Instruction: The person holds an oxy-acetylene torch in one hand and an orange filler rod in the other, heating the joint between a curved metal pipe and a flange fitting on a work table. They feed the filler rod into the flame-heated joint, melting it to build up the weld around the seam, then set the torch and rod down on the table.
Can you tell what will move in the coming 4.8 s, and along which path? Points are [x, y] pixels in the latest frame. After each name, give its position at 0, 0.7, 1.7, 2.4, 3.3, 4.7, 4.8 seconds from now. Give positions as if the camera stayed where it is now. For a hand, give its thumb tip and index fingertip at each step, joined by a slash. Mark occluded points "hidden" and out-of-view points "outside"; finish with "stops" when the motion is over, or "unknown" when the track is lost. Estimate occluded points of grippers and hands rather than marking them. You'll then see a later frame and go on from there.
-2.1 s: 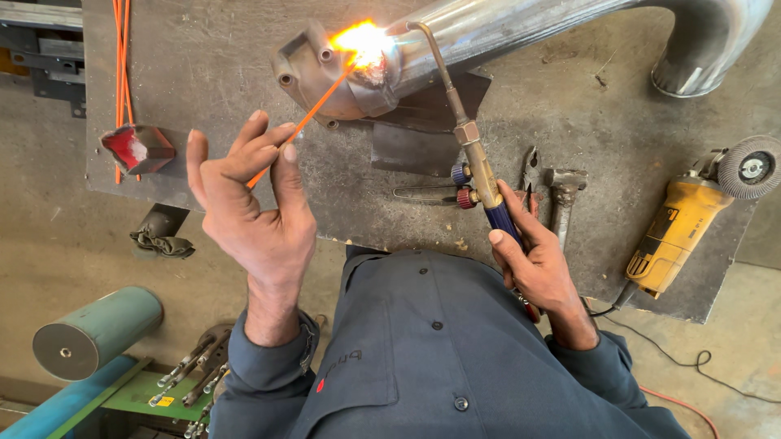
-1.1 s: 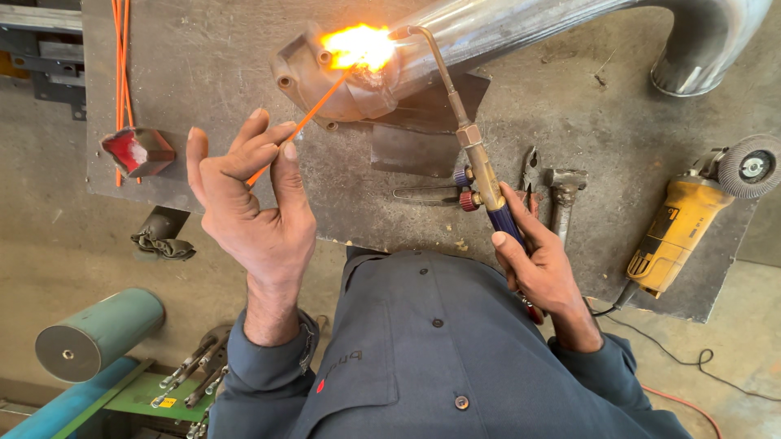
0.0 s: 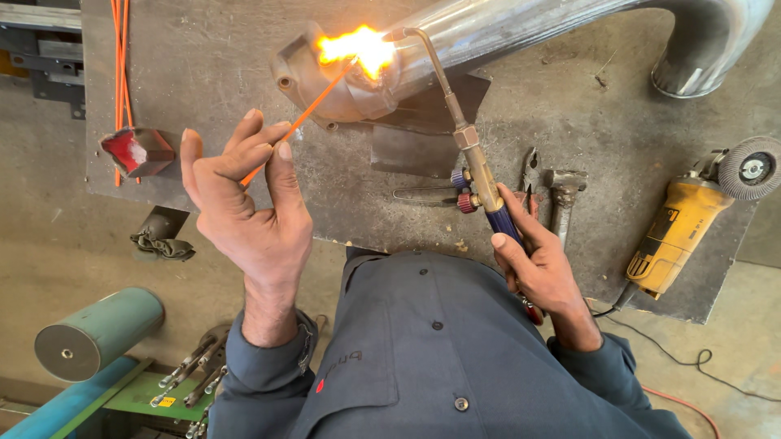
brass gas torch with blue handle: [466, 138] [466, 138] [470, 131] [491, 143] [475, 158] [478, 147] [480, 146]
orange filler rod: [298, 126] [298, 125] [295, 122] [219, 153] [297, 160] [287, 140] [285, 143]
left hand: [282, 145]/[265, 156] [283, 142]/[266, 155] [275, 151]/[258, 166] [196, 196]/[179, 209] [256, 218]/[235, 232] [249, 198]/[228, 212] [248, 200]/[227, 214]
right hand: [494, 240]/[500, 190] [494, 240]/[499, 190] [497, 236]/[501, 185] [510, 248]/[517, 194] [499, 256]/[506, 204] [501, 247]/[509, 195] [502, 248]/[510, 197]

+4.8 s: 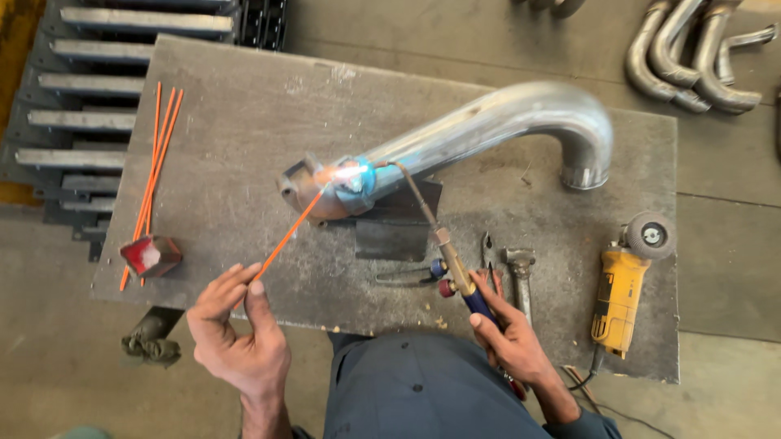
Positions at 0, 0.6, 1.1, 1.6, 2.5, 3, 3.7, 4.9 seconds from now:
left hand: [256, 281]/[239, 292] [264, 285]/[242, 297] [263, 281]/[243, 296] [264, 281]/[247, 293] [273, 282]/[255, 296] [272, 281]/[255, 294] [273, 277]/[256, 284] [282, 273]/[264, 275]

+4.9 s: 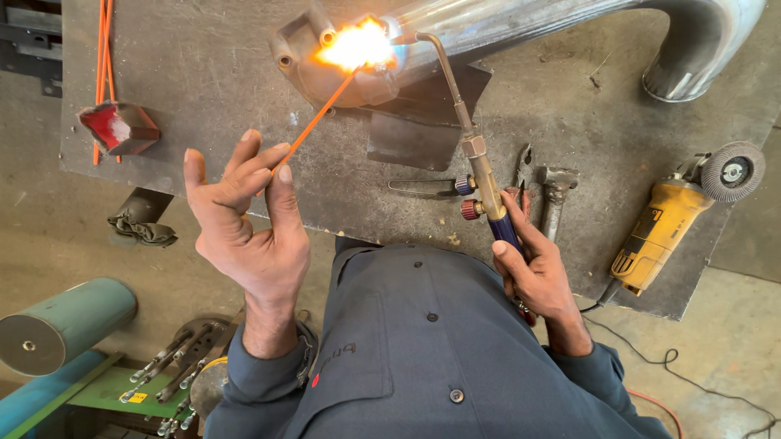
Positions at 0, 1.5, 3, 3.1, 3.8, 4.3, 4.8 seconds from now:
orange filler rod: [309, 128] [310, 123] [310, 119] [311, 119] [313, 106] stops
left hand: [283, 169]/[260, 172] [288, 158]/[269, 166] [289, 152]/[270, 159] [290, 151]/[271, 158] [281, 153]/[262, 163] [288, 145]/[270, 152] [291, 142]/[273, 149]

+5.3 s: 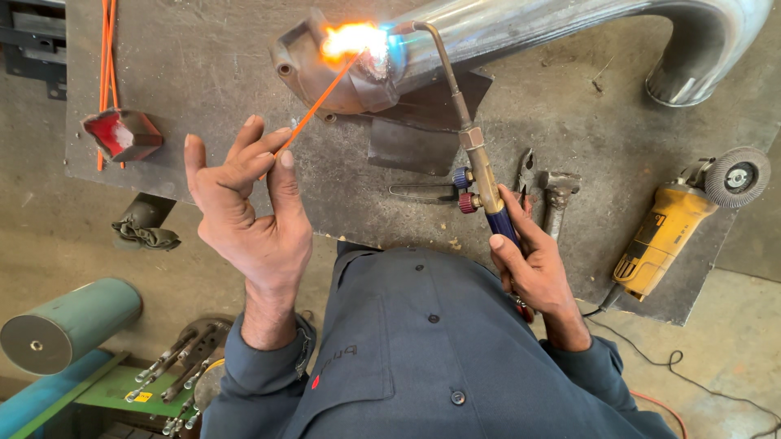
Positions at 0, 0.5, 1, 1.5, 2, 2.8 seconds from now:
brass gas torch with blue handle: [471, 138] [467, 140] [478, 137] [485, 134] [484, 120] [462, 123]
orange filler rod: [310, 115] [309, 115] [313, 111] [212, 111] [252, 123] [252, 137]
left hand: [285, 153]/[266, 163] [286, 150]/[268, 160] [285, 151]/[267, 161] [198, 146]/[189, 155] [255, 147]/[212, 142] [458, 185]/[472, 199]
right hand: [492, 239]/[500, 189] [490, 239]/[496, 190] [495, 240]/[503, 189] [497, 235]/[507, 185] [497, 226]/[506, 175] [484, 228]/[489, 175]

